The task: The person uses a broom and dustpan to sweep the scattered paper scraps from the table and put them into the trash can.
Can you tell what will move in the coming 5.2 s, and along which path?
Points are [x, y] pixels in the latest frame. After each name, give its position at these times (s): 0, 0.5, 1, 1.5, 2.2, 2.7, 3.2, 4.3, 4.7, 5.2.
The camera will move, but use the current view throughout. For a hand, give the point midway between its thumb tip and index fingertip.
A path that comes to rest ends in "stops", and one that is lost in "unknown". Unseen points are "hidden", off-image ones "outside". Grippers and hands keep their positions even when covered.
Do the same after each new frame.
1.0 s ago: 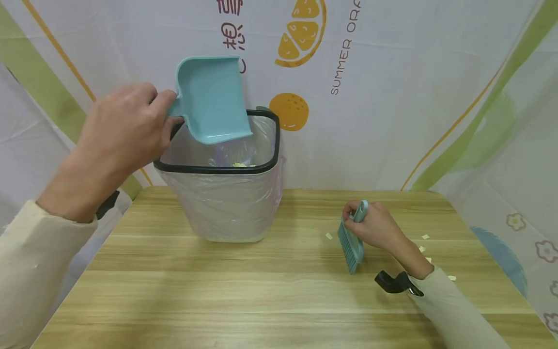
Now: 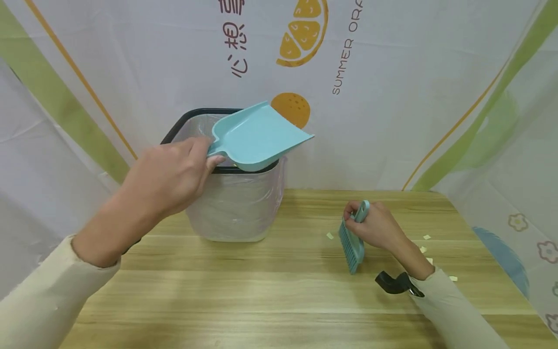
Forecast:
light blue dustpan: hidden [299, 165] [314, 195] [309, 219] [306, 237] [305, 245] stops

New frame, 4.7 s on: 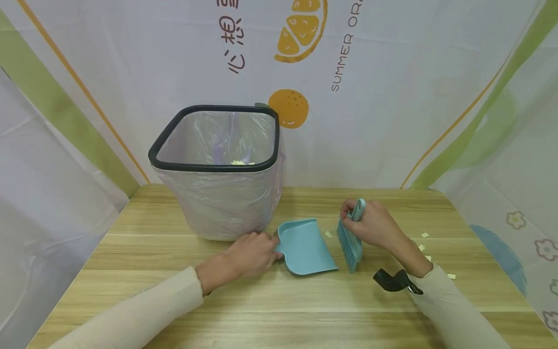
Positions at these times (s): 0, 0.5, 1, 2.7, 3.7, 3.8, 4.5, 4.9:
light blue hand broom: [350, 238] [347, 231] [338, 238] [450, 259] [400, 240] [395, 248] [394, 231] [392, 236]
pile of yellow paper scraps: hidden hidden hidden [410, 251] [382, 239] [381, 240] [372, 235] [371, 239]
right hand: [341, 220] [328, 220] [321, 229] [442, 242] [396, 224] [392, 230] [387, 210] [371, 222]

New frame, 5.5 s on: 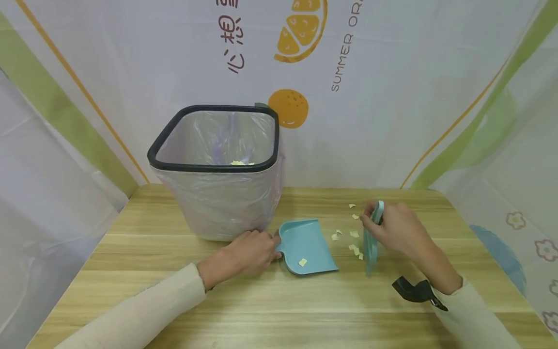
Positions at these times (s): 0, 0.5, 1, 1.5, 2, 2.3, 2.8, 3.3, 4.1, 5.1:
light blue hand broom: [371, 239] [359, 231] [370, 235] [356, 227] [348, 225] [360, 234] [352, 233] [333, 232] [343, 234] [328, 239]
pile of yellow paper scraps: [350, 241] [343, 237] [343, 236] [338, 234] [336, 235] [337, 236] [336, 235] [327, 240] [311, 244] [305, 248]
right hand: [359, 221] [356, 214] [356, 212] [345, 207] [334, 226] [341, 219] [333, 219] [315, 221] [324, 219] [313, 221]

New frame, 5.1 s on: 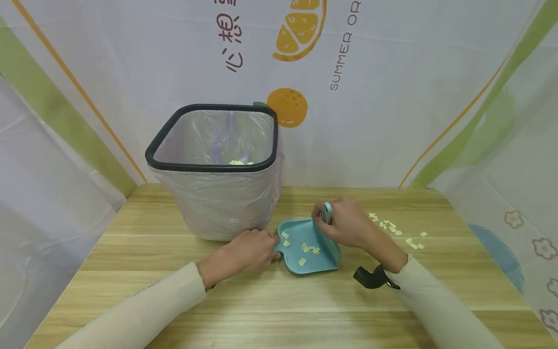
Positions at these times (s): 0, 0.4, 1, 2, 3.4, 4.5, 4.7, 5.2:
light blue dustpan: [305, 246] [304, 248] [305, 246] [305, 243] [305, 232] [309, 219] [312, 216] [319, 195]
light blue hand broom: [327, 238] [307, 239] [337, 233] [347, 237] [347, 237] [349, 249] [349, 250] [346, 243]
pile of yellow paper scraps: [304, 248] [296, 250] [295, 249] [296, 247] [296, 236] [298, 222] [301, 219] [306, 199]
left hand: [271, 254] [271, 254] [270, 254] [272, 250] [268, 239] [266, 226] [266, 224] [267, 204]
right hand: [312, 220] [294, 220] [328, 211] [338, 216] stops

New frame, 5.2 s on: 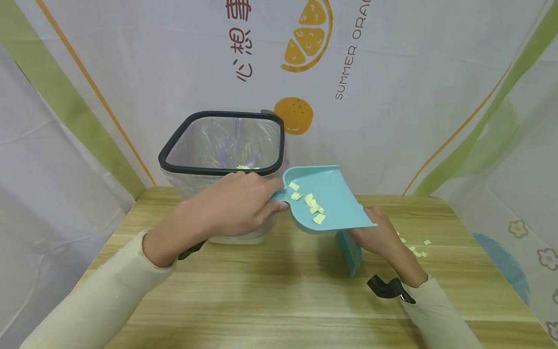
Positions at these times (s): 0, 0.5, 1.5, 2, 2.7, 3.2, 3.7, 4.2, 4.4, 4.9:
light blue dustpan: [323, 199] [318, 170] [239, 137] [223, 136] [229, 129] [227, 123] [244, 133] [268, 149] [276, 155] [303, 173]
pile of yellow paper scraps: [310, 203] [303, 176] [232, 143] [215, 143] [244, 167] stops
left hand: [273, 207] [261, 179] [199, 149] [184, 146] [189, 128] [182, 140] [195, 153] [217, 167] [224, 170] [248, 184]

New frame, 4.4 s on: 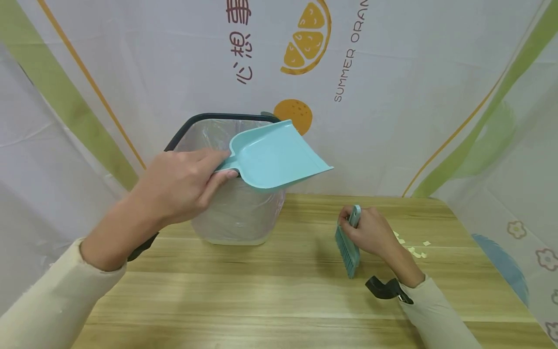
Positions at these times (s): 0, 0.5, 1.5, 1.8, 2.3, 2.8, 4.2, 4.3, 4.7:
light blue dustpan: [275, 156] [301, 174] [323, 220] [321, 233] [319, 248] [318, 253] stops
light blue hand broom: [349, 244] [348, 245] [356, 247] [358, 247] [357, 245] [354, 245] [356, 246] [356, 246] [381, 237]
left hand: [224, 171] [248, 185] [279, 223] [280, 235] [283, 249] [284, 254] [287, 255] stops

